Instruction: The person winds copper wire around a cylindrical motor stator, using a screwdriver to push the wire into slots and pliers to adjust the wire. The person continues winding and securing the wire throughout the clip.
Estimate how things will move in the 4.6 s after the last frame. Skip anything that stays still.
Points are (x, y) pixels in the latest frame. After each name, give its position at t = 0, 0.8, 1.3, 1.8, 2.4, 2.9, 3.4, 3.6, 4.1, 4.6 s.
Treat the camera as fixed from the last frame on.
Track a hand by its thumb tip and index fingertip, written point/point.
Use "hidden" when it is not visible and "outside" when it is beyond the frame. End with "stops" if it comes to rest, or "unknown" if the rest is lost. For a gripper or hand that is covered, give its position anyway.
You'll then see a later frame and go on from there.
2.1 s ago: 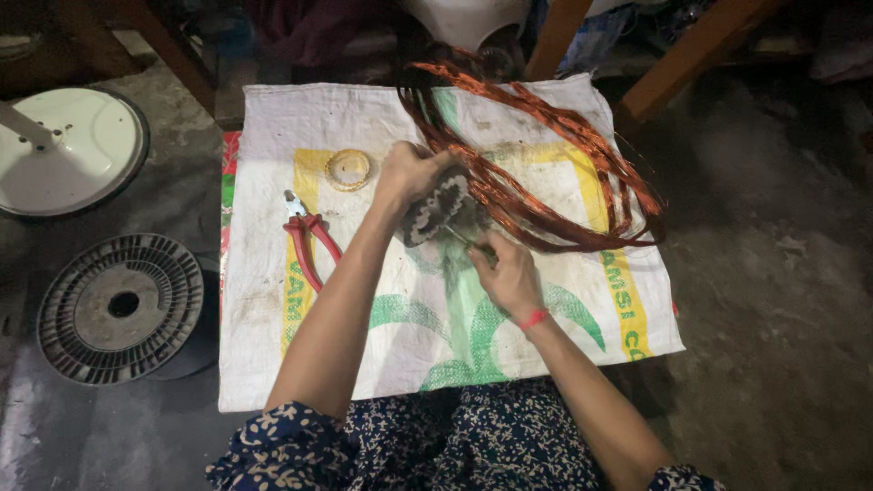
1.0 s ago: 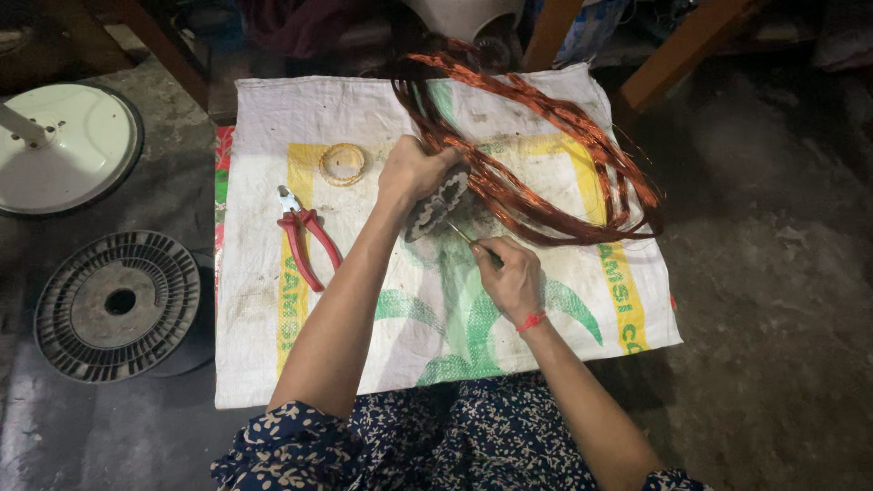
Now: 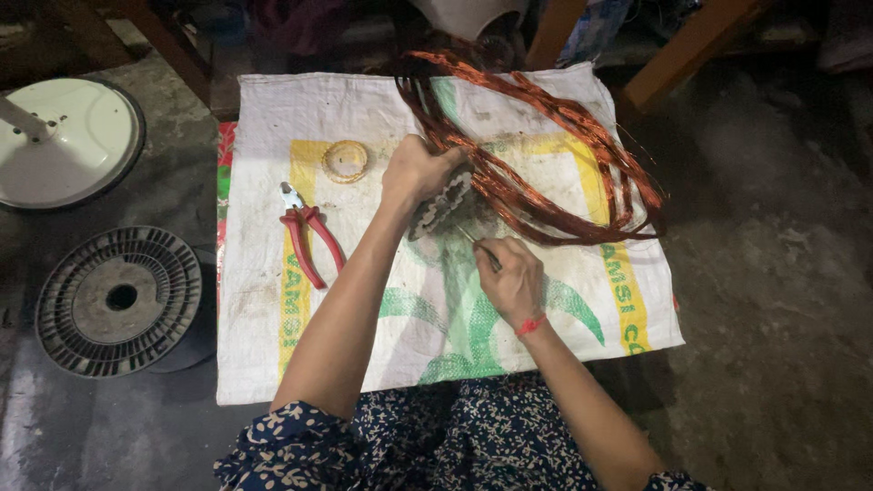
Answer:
round metal motor stator: (438, 200) (440, 203) (447, 201) (431, 205) (440, 218) (443, 205) stops
red-handled pliers: (307, 229) (307, 229) (307, 229) (325, 237) (485, 276) (484, 257) (482, 256) stops
screwdriver with dark-tipped handle: (482, 248) (506, 273) stops
left hand: (464, 152)/(436, 163) (464, 151)/(427, 163) (432, 123)/(411, 132) (329, 221)/(261, 192) (474, 153)/(439, 125) (471, 167)/(450, 157) stops
right hand: (478, 249)/(480, 243) (447, 234)/(455, 220) (449, 231)/(453, 218) (469, 214)/(474, 202) (498, 310)/(503, 286) (500, 287)/(500, 274) (497, 285)/(499, 273) (492, 285)/(495, 273) stops

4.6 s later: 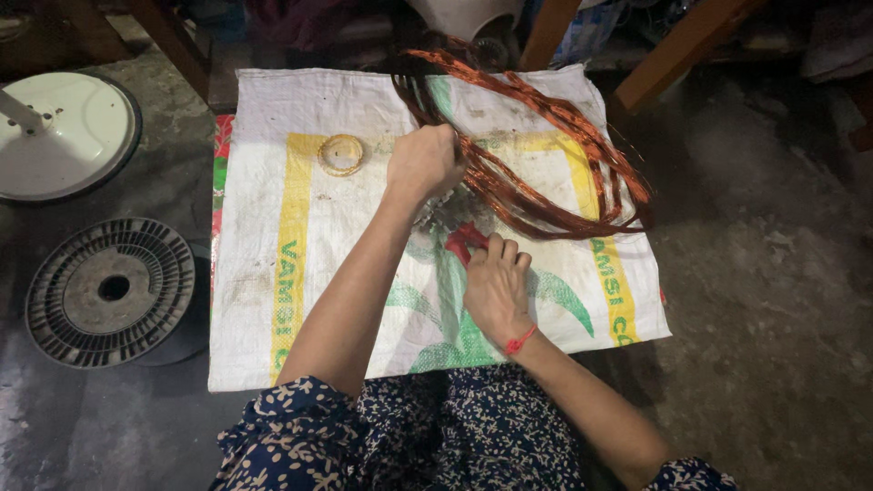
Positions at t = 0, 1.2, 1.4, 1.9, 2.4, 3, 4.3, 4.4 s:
red-handled pliers: (467, 244) (481, 274) (480, 260) (477, 240) (473, 242) stops
right hand: (478, 273)/(482, 262) (506, 299)/(507, 286) (479, 290)/(496, 277) (475, 267)/(493, 258) (473, 271)/(491, 262) stops

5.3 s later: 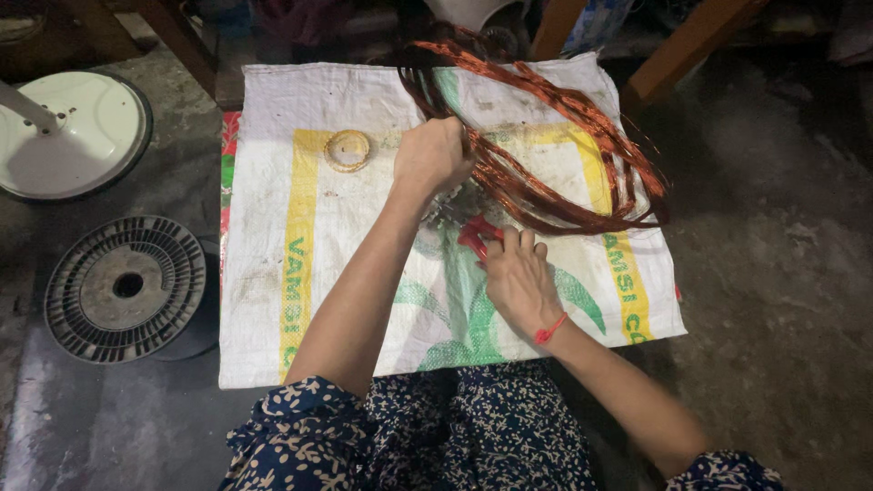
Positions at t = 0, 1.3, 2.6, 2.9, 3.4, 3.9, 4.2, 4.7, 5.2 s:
red-handled pliers: (479, 237) (468, 277) (417, 266) stops
screwdriver with dark-tipped handle: (494, 237) (494, 237) (500, 214) (499, 225) (487, 242) stops
left hand: (474, 155)/(451, 147) (479, 139)/(447, 129) (485, 121)/(448, 116) (457, 146)/(421, 143) (468, 139)/(451, 130) (472, 152)/(446, 137) (475, 155)/(444, 140) (471, 151)/(440, 132) (459, 134)/(427, 129)
right hand: (494, 264)/(497, 256) (470, 312)/(488, 290) (502, 229)/(505, 217) (496, 231)/(501, 224) (455, 218)/(494, 155) (438, 219)/(445, 182) (436, 219)/(446, 186) (436, 218)/(445, 178) (439, 270)/(450, 247)

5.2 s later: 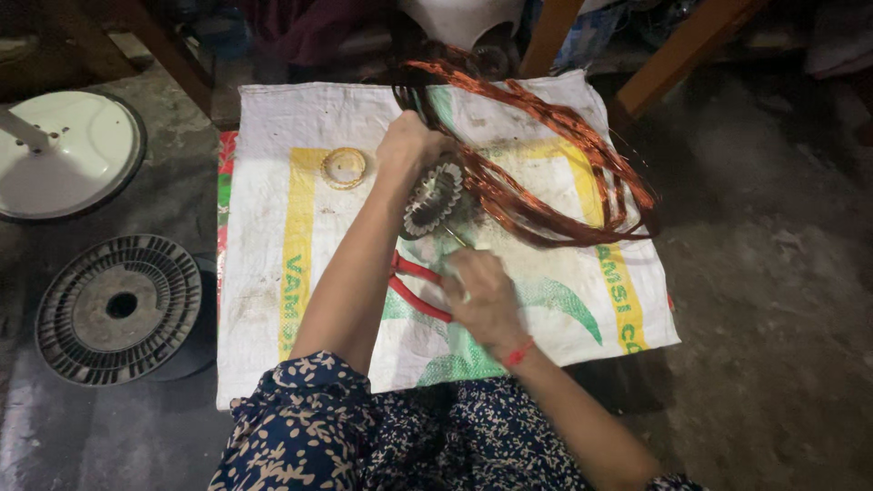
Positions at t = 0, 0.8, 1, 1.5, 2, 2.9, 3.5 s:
round metal motor stator: (431, 196) (443, 193) (454, 192) stops
red-handled pliers: (413, 281) (501, 243) (502, 238) (494, 235) stops
left hand: (454, 150)/(422, 145) (470, 161)/(445, 144) (474, 154)/(452, 137) (472, 161)/(452, 144) (469, 153)/(450, 139) (471, 153)/(449, 138) (475, 160)/(451, 146)
right hand: (436, 284)/(446, 261) (516, 279)/(514, 261) (523, 271)/(518, 255) (518, 264)/(515, 243) (513, 261)/(515, 241) (499, 265)/(508, 253) (517, 264)/(513, 252)

